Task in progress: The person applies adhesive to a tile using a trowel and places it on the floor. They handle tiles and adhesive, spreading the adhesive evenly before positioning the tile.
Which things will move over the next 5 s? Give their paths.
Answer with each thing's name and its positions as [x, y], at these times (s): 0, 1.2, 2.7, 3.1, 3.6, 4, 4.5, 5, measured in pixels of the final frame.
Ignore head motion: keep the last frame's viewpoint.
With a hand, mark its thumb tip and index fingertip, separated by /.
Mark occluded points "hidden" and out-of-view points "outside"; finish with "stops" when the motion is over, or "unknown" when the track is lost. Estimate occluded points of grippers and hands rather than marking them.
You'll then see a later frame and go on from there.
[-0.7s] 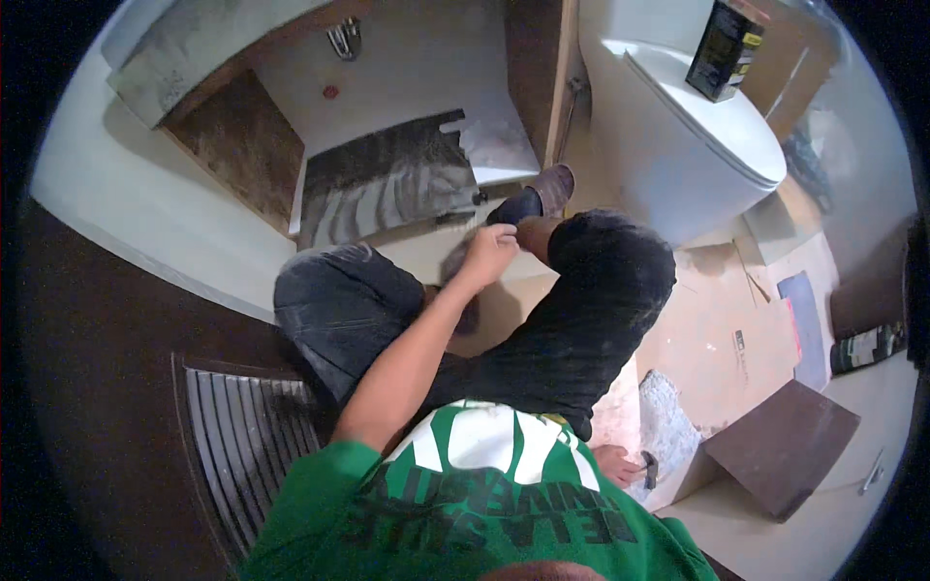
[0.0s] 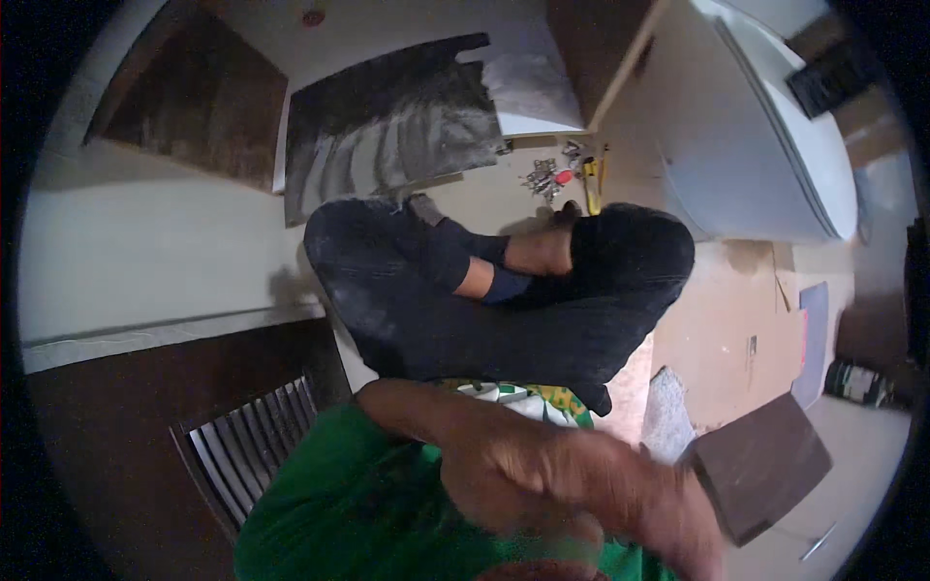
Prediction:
black adhesive can: [831, 80] [831, 80] [828, 64] [802, 93] [539, 128] [540, 140] [508, 180] [506, 181]
red plastic spreader: hidden hidden hidden hidden [517, 35] [529, 80] [520, 124] [479, 115]
round white rag: hidden [606, 105] [681, 340] stops
left hand: [546, 548]/[706, 562] [410, 178]/[415, 178] [409, 182]/[416, 179] [464, 176]/[454, 162] [532, 227]/[501, 163] [502, 201]/[505, 183] [504, 216]/[479, 190] [531, 202]/[470, 170]
right hand: [634, 441]/[640, 454] [630, 134]/[636, 109] unknown

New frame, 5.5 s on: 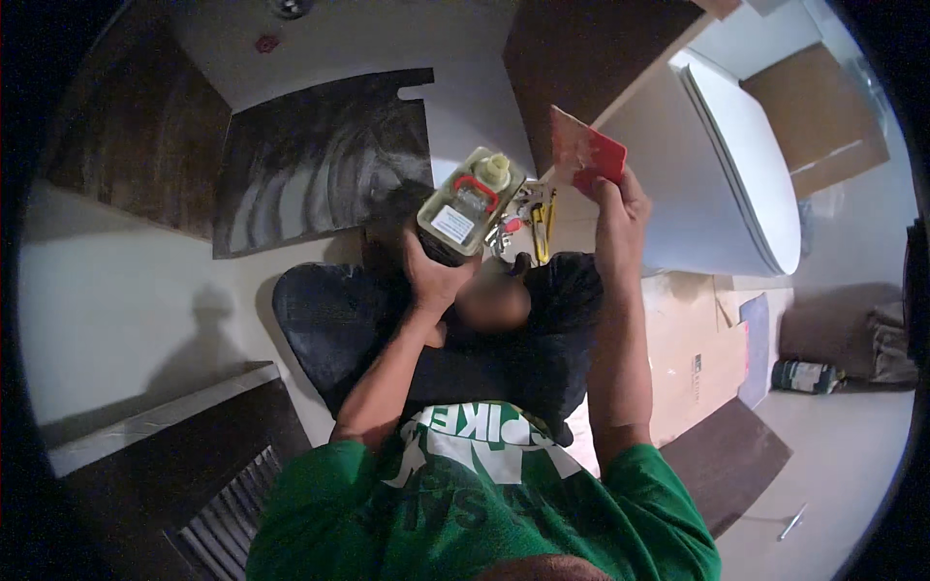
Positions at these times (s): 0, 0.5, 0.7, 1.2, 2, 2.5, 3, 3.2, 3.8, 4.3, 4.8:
black adhesive can: [465, 208] [470, 180] [456, 179] [465, 169] [463, 175] [458, 180] [470, 198] [455, 196] stops
red plastic spreader: [586, 153] [551, 193] [529, 209] [499, 213] [493, 216] [529, 190] [537, 199] [530, 190] [596, 5] hidden hidden
left hand: [478, 246]/[431, 211] [442, 230]/[414, 127] [434, 221]/[414, 124] [425, 205]/[450, 109] [428, 215]/[438, 115] [435, 228]/[412, 135] [477, 240]/[432, 185] [464, 239]/[417, 194] [444, 252]/[398, 207] [273, 276]/[265, 264] [286, 265]/[275, 255]
right hand: [602, 179]/[592, 164] [567, 197]/[553, 182] [548, 212]/[535, 192] [519, 214]/[510, 206] [513, 212]/[498, 203] [552, 186]/[532, 177] [555, 195]/[537, 190] [553, 183]/[527, 172] [605, 19]/[601, 7] [639, 33]/[632, 20] [658, 39]/[649, 25]

